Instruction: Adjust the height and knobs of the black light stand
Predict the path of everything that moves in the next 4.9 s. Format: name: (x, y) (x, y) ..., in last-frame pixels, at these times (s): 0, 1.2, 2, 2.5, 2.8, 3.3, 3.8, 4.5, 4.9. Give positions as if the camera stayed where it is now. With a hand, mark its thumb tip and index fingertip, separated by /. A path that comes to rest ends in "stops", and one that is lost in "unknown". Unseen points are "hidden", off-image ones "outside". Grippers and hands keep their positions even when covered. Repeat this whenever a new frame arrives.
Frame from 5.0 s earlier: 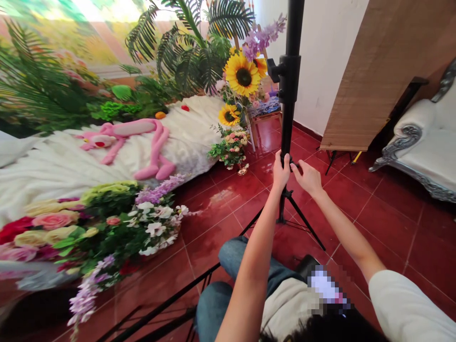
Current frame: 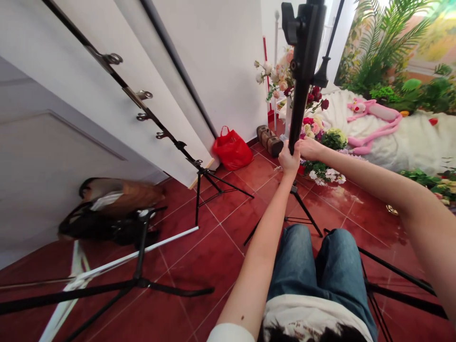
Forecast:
black light stand with softbox: (295, 133) (298, 130) (302, 134) (302, 145) (300, 150) stops
left hand: (297, 140)/(296, 142) (298, 140)/(296, 143) (302, 144)/(296, 149) (305, 153)/(295, 154) (304, 153)/(294, 154) (304, 159)/(292, 158) (307, 159)/(292, 157) (303, 160)/(291, 158) (303, 160)/(291, 158)
right hand: (296, 152)/(295, 154) (313, 183)/(309, 177) (284, 50)/(292, 53) (286, 122)/(293, 117) (286, 140)/(292, 137) (305, 163)/(303, 151) (305, 143)/(299, 151) (298, 148)/(303, 150) (298, 150)/(300, 150)

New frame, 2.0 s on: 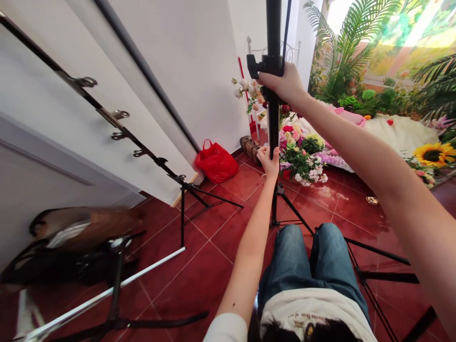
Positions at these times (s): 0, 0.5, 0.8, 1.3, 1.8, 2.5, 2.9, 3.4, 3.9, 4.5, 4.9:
black light stand with softbox: (274, 138) (276, 147) stops
left hand: (280, 148)/(276, 152) (284, 155)/(276, 158) (283, 156)/(275, 157) (285, 161)/(273, 161) (287, 161)/(274, 161) (284, 162)/(273, 161) (284, 162)/(273, 162) (282, 162)/(273, 162) (284, 162)/(273, 162) (284, 162)/(273, 162) (283, 165)/(274, 164)
right hand: (252, 76)/(259, 77) (263, 130)/(268, 126) (265, 145)/(270, 142) (284, 164)/(282, 154) (282, 147)/(279, 154) (278, 152)/(282, 153) (279, 154)/(280, 154) (274, 151)/(277, 144) unknown

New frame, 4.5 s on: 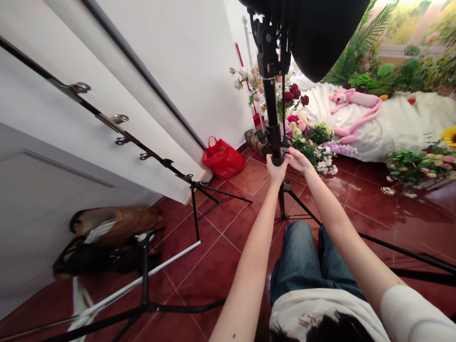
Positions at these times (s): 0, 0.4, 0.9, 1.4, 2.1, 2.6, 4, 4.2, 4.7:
black light stand with softbox: (276, 147) (276, 149) (276, 148) (281, 150) outside stops
left hand: (288, 158)/(276, 159) (287, 161)/(278, 160) (287, 163)/(277, 160) (286, 163)/(277, 159) outside outside outside outside outside
right hand: (286, 151)/(285, 145) (284, 146)/(283, 147) (282, 136)/(283, 147) unknown

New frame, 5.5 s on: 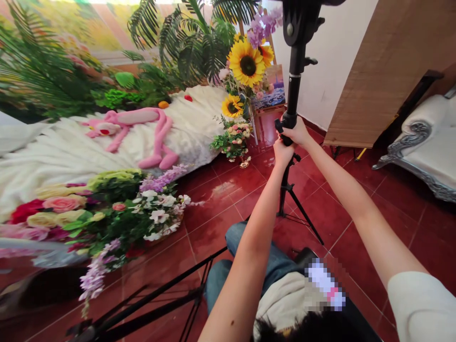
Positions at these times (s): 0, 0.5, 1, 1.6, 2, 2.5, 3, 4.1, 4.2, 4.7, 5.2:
black light stand with studio lamp: (288, 133) (288, 134) (289, 133) (289, 132) (289, 132) (288, 132) (289, 133) (205, 274) stops
left hand: (296, 142)/(292, 146) (299, 136)/(294, 143) (301, 135)/(293, 144) (301, 135)/(292, 145) (301, 135)/(293, 145) (300, 136)/(294, 146) (301, 136)/(293, 145) outside outside outside outside
right hand: (272, 128)/(281, 126) (296, 153)/(303, 146) (297, 150)/(298, 164) (296, 156)/(299, 165) (299, 150)/(302, 169) (291, 161)/(301, 163) (296, 151)/(297, 171) (178, 232)/(199, 241) (152, 252)/(181, 257) outside outside

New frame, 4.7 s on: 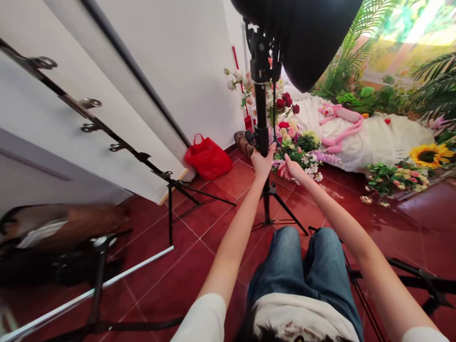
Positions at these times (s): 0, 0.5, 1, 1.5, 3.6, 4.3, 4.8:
right hand: (282, 151)/(280, 171) (263, 151)/(273, 154) (274, 148)/(280, 156) (264, 155)/(267, 155) (234, 74)/(248, 54) (275, 156)/(269, 154) (272, 145)/(271, 155)

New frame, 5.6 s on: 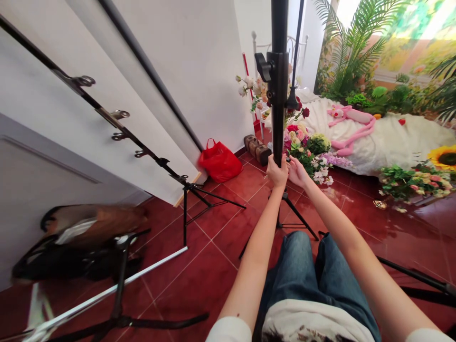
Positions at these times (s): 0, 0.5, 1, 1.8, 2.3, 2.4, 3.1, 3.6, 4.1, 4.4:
black light stand with softbox: (278, 143) (278, 145) (278, 145) (281, 165) (324, 212) stops
black light stand with studio lamp: (431, 293) (431, 293) (431, 293) (431, 293) (431, 293) (431, 293) hidden outside outside hidden
left hand: (283, 155)/(280, 156) (284, 154)/(278, 156) (284, 155)/(278, 155) (290, 189)/(278, 182) outside outside outside outside outside outside

